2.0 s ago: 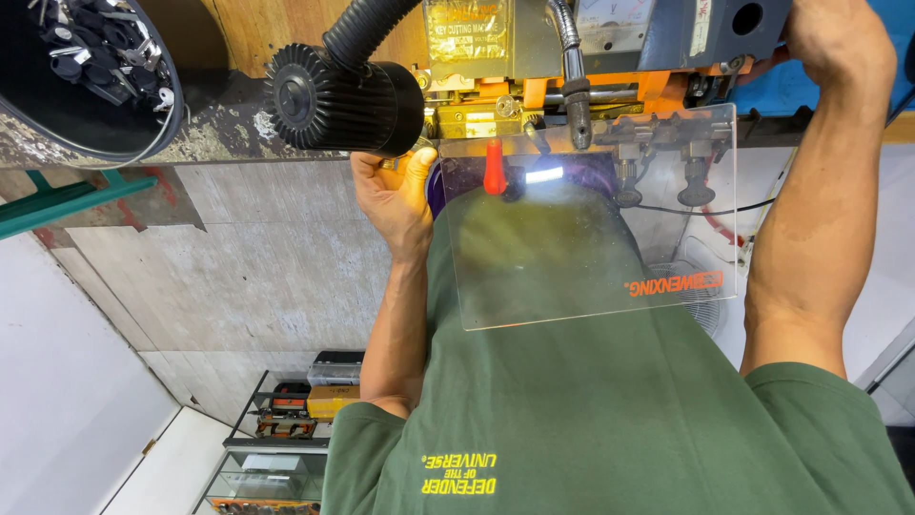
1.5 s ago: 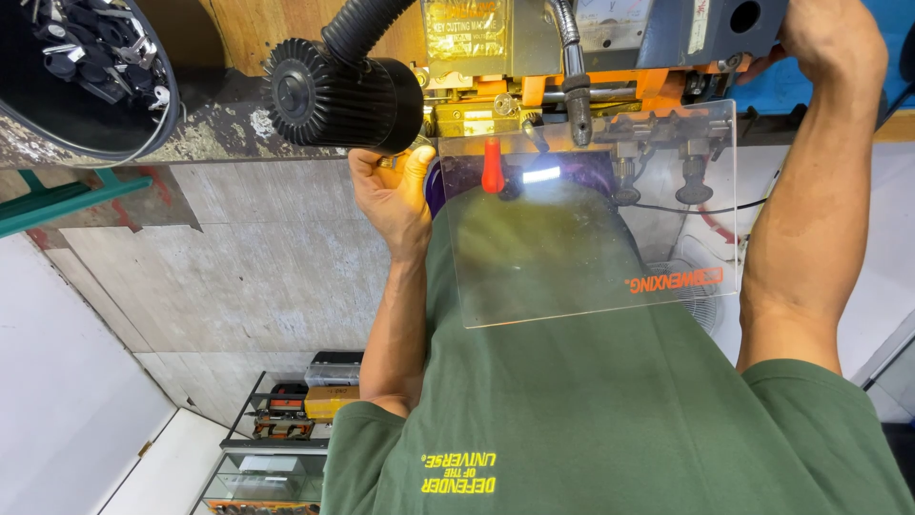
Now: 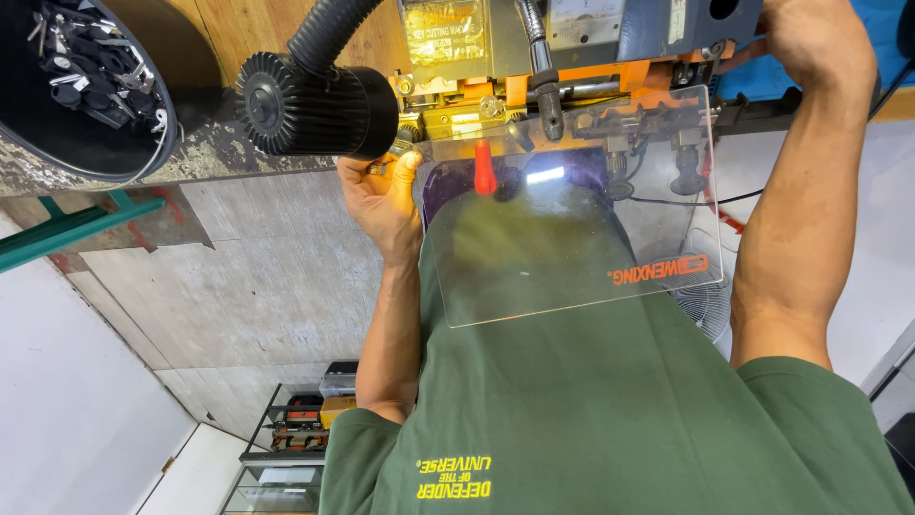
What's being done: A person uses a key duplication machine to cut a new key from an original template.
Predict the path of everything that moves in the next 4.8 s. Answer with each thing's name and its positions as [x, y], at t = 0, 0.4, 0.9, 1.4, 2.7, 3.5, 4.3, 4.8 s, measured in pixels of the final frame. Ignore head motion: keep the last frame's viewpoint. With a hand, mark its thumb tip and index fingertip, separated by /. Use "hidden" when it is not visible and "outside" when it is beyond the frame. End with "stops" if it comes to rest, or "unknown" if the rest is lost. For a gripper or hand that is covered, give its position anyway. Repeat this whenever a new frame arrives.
right hand: [756, 24]/[727, 13] [776, 29]/[759, 38] [759, 14]/[739, 22] outside [783, 18]/[776, 36] [745, 0]/outside [749, 18]/outside outside

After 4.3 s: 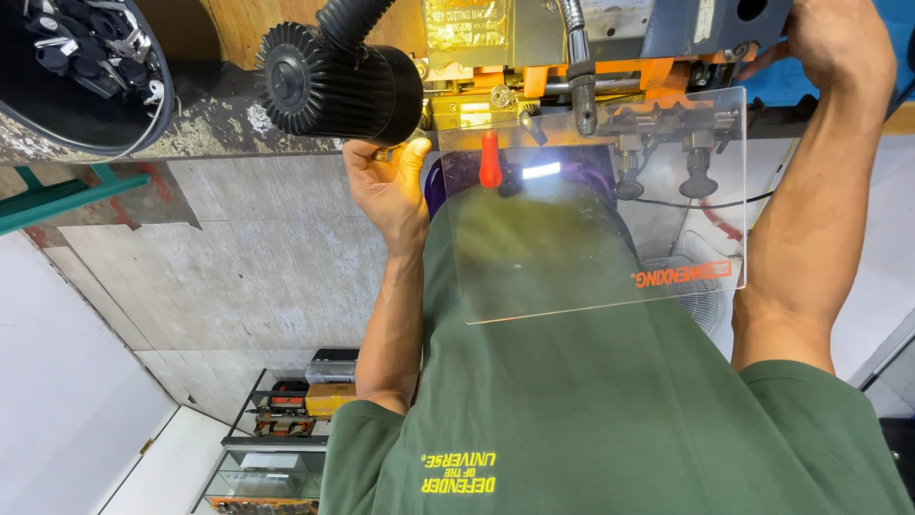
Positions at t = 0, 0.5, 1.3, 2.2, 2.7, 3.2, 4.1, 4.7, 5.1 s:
left hand: [422, 140]/[386, 148] [420, 138]/[385, 149] [423, 136]/[381, 142] [420, 143]/[361, 122] [423, 141]/[370, 126] [416, 138]/[381, 141] [413, 141]/[379, 147] stops
right hand: [772, 16]/outside outside [781, 8]/[770, 14] [776, 30]/[775, 44] outside [766, 9]/outside [758, 3]/[737, 12] [775, 14]/outside outside

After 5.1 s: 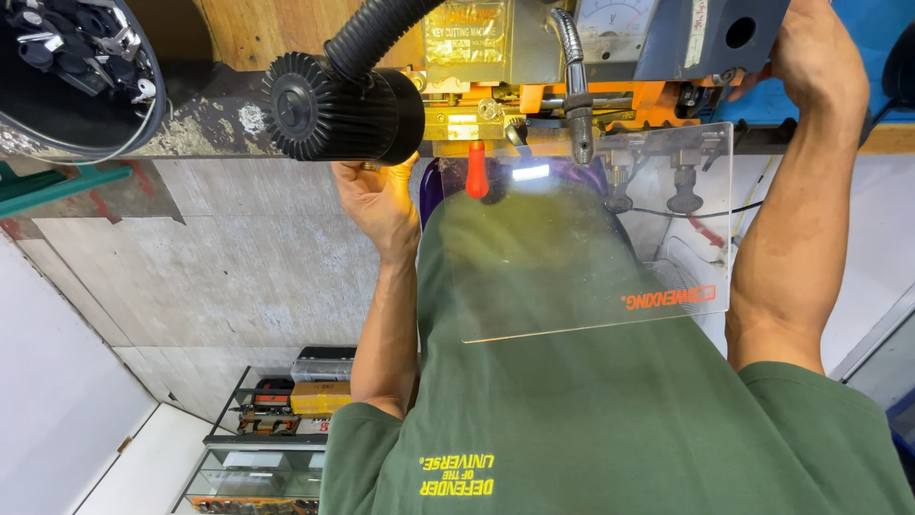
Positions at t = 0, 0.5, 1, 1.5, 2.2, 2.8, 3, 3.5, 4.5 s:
right hand: [755, 4]/outside outside [758, 18]/[727, 15] [767, 38]/[740, 16] [756, 39]/[735, 33] [763, 45]/[745, 0] [743, 46]/[745, 2] [762, 59]/[749, 24] [769, 47]/[735, 19]

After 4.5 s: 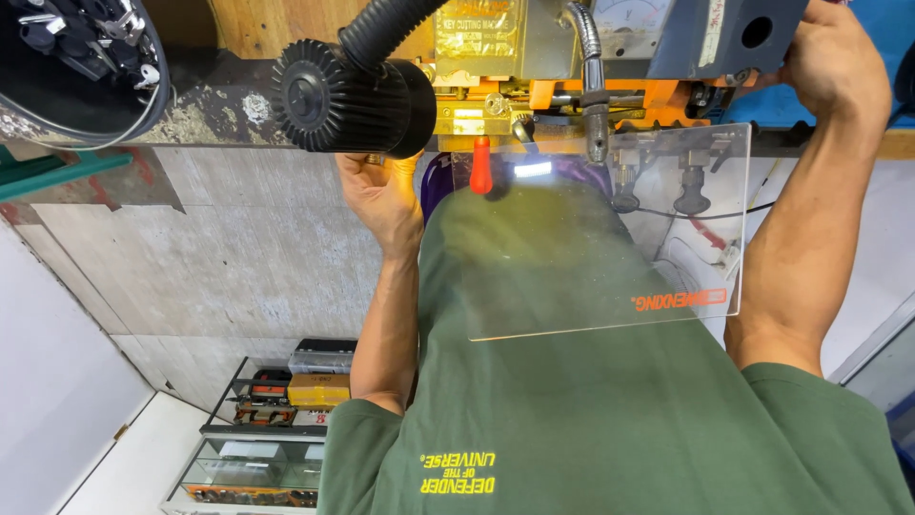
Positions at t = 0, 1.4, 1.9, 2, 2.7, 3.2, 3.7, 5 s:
left hand: [414, 144]/[375, 137] [418, 139]/[386, 148] [417, 145]/[384, 149] [417, 144]/[382, 149] [413, 142]/[381, 148] [410, 154]/[375, 155] [425, 199]/[409, 190] [491, 157]/[500, 144]
right hand: [782, 45]/[749, 16] [780, 48]/[748, 27] [780, 31]/outside [774, 31]/outside [786, 47]/[751, 29] [763, 28]/outside [747, 126]/[737, 142] [502, 182]/[522, 213]

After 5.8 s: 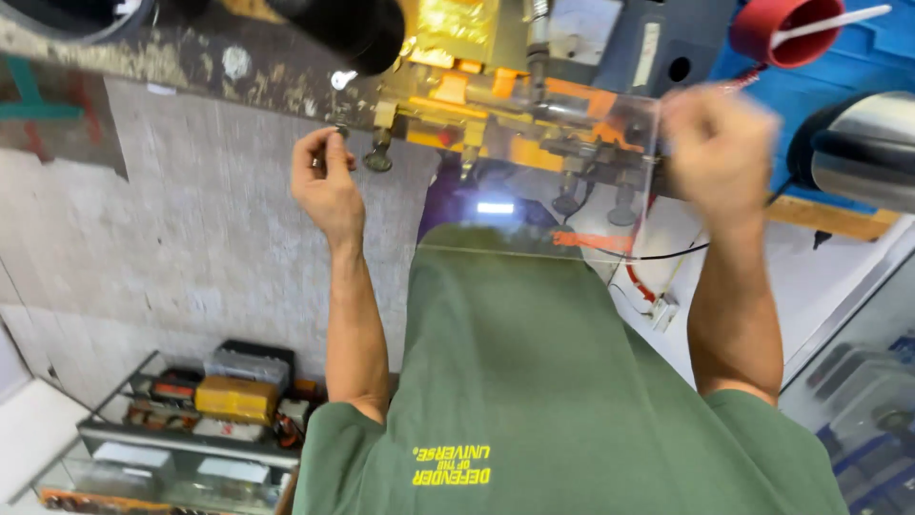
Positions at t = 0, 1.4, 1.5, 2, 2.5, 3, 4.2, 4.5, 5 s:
silver duplicate key: [337, 130] [348, 63] [349, 62] [344, 67] [453, 120] [460, 104] stops
left hand: [331, 140]/[336, 137] [335, 68]/[339, 50] [332, 72]/[341, 64] [334, 77]/[332, 71] [442, 119]/[450, 121] [453, 124]/[465, 123] stops

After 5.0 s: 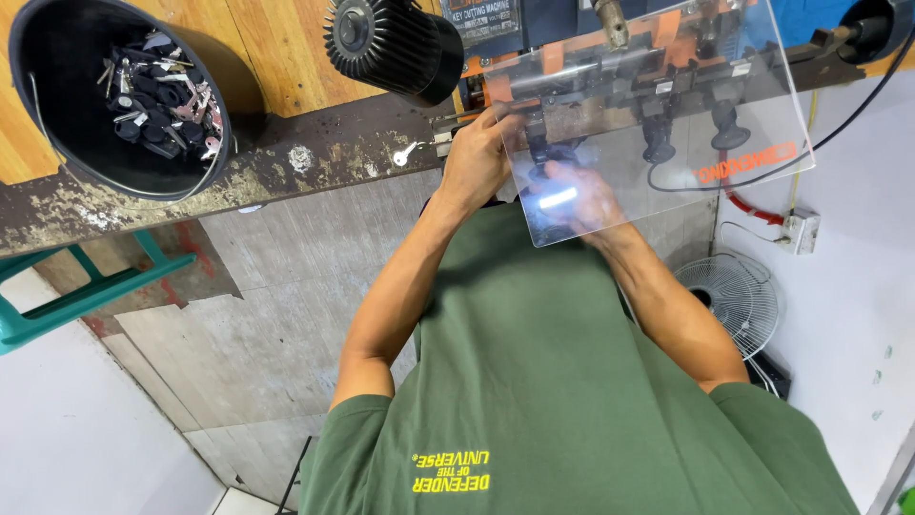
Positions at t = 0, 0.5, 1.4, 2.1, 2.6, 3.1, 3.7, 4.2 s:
key machine sliding carriage with clamps: [586, 113] [586, 113] [586, 113] [586, 113] [586, 113] [586, 113] [587, 102] [573, 99]
left hand: [518, 128]/[526, 128] [503, 128]/[509, 115] [497, 127]/[502, 133] [505, 122]/[506, 132] [507, 121]/[510, 127] [492, 120]/[499, 104] [455, 180]/[437, 174] [450, 165]/[426, 148]
right hand: [549, 170]/[543, 185] [547, 162]/[540, 177] [543, 165]/[536, 180] [518, 169]/[531, 186] [513, 174]/[522, 192] [505, 172]/[518, 179] outside unknown

